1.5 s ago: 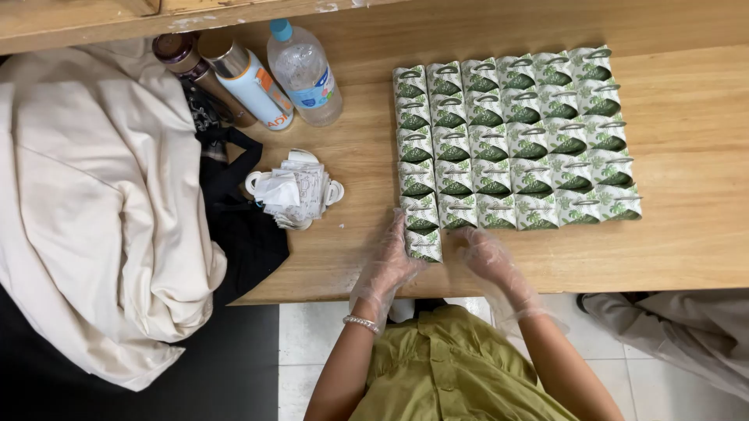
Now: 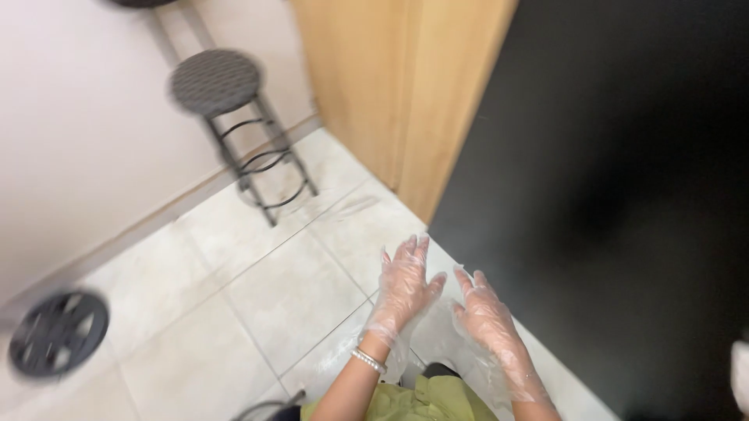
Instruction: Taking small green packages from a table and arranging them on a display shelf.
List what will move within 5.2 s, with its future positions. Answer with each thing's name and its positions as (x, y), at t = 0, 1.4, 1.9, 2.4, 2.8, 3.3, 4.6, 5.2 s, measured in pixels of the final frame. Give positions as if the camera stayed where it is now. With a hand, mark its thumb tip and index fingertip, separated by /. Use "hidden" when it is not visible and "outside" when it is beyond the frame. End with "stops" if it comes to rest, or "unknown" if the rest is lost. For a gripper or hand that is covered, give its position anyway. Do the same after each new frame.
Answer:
left hand: (442, 280)/(421, 236) outside outside outside outside outside unknown
right hand: (456, 308)/(461, 267) (11, 303)/outside outside outside outside outside unknown

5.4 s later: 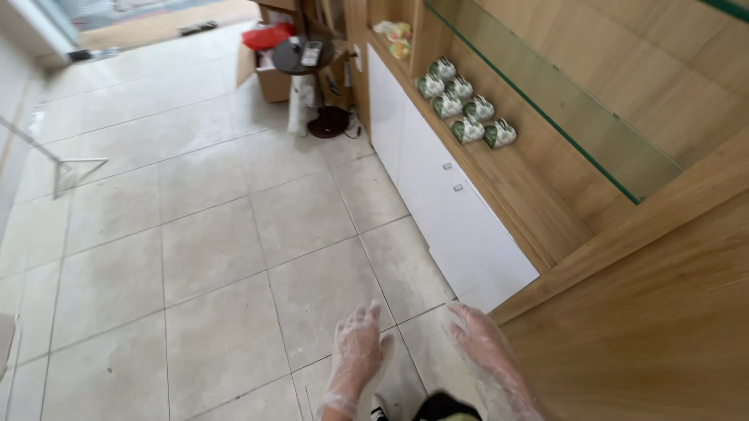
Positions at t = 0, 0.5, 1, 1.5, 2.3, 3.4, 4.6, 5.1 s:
small green and white leaf-print gift box: (467, 130) (467, 130) (467, 122) (466, 137) (462, 149) (402, 315) outside hidden
left hand: (388, 336)/(375, 302) (428, 192)/(428, 173) (433, 128)/(438, 118) (425, 117)/(435, 114) (419, 118)/(434, 123) (378, 288)/(442, 300) outside unknown
right hand: (450, 326)/(451, 306) (477, 185)/(478, 179) (471, 104)/(476, 101) (471, 122)/(476, 124) (477, 118)/(474, 128) (435, 314)/(430, 315) outside unknown

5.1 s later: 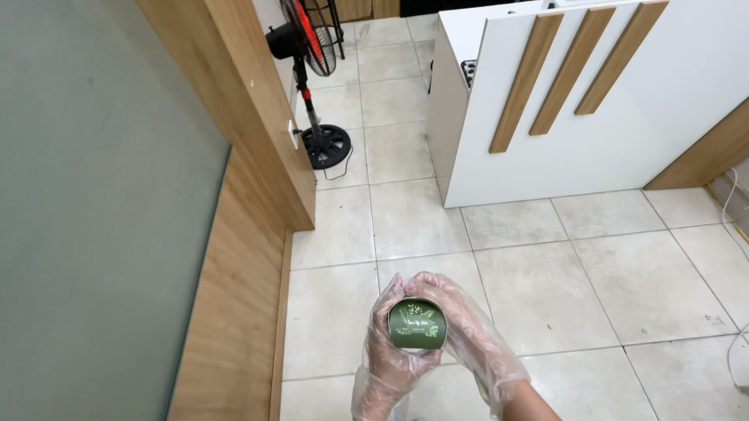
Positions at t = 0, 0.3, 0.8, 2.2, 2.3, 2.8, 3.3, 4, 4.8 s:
small green and white leaf-print gift box: (417, 324) (390, 209) (359, 79) outside outside outside outside outside outside
left hand: (441, 341)/(402, 294) (414, 230)/(384, 192) (376, 95)/(357, 64) outside outside outside outside outside outside
right hand: (414, 278)/(411, 286) (394, 189)/(392, 199) (375, 78)/(375, 82) outside outside outside outside outside outside

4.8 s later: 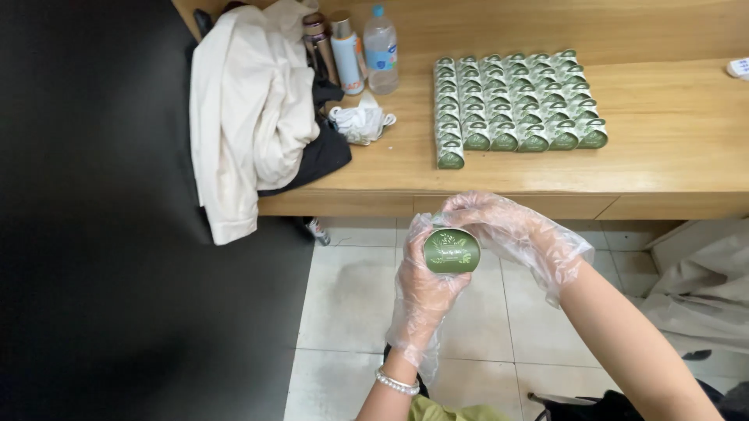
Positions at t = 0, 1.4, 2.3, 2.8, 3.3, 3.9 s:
small green and white leaf-print gift box: (452, 250) (482, 143) (476, 146) (479, 131) (473, 134) hidden
left hand: (471, 267)/(429, 228) (499, 191)/(515, 193) (477, 203)/(487, 214) unknown
right hand: (448, 219)/(443, 219) (485, 154)/(486, 151) (477, 155)/(482, 154) (488, 143)/(487, 133) (418, 176)/(412, 166) outside

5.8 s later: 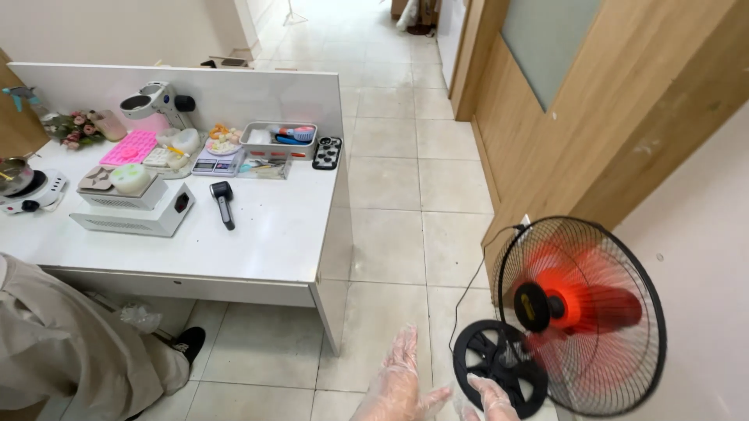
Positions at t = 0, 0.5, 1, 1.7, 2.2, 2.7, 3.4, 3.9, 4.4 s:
left hand: (448, 394)/(405, 327) (422, 214)/(376, 198) (421, 97)/(402, 100) (405, 36)/(386, 41) (389, 5)/(373, 11) outside outside outside outside

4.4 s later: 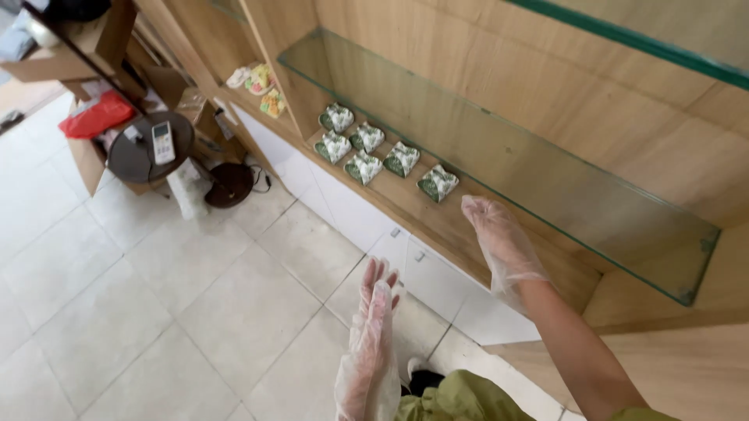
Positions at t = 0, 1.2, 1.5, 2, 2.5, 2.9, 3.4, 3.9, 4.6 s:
small green and white leaf-print gift box: (438, 182) (463, 294) (491, 405) outside outside outside outside hidden hidden
left hand: (380, 292)/(377, 261) (420, 239)/(436, 236) (484, 355)/(498, 352) outside outside outside unknown
right hand: (467, 204)/(467, 208) (488, 275)/(486, 278) (532, 417)/(526, 412) outside outside outside unknown

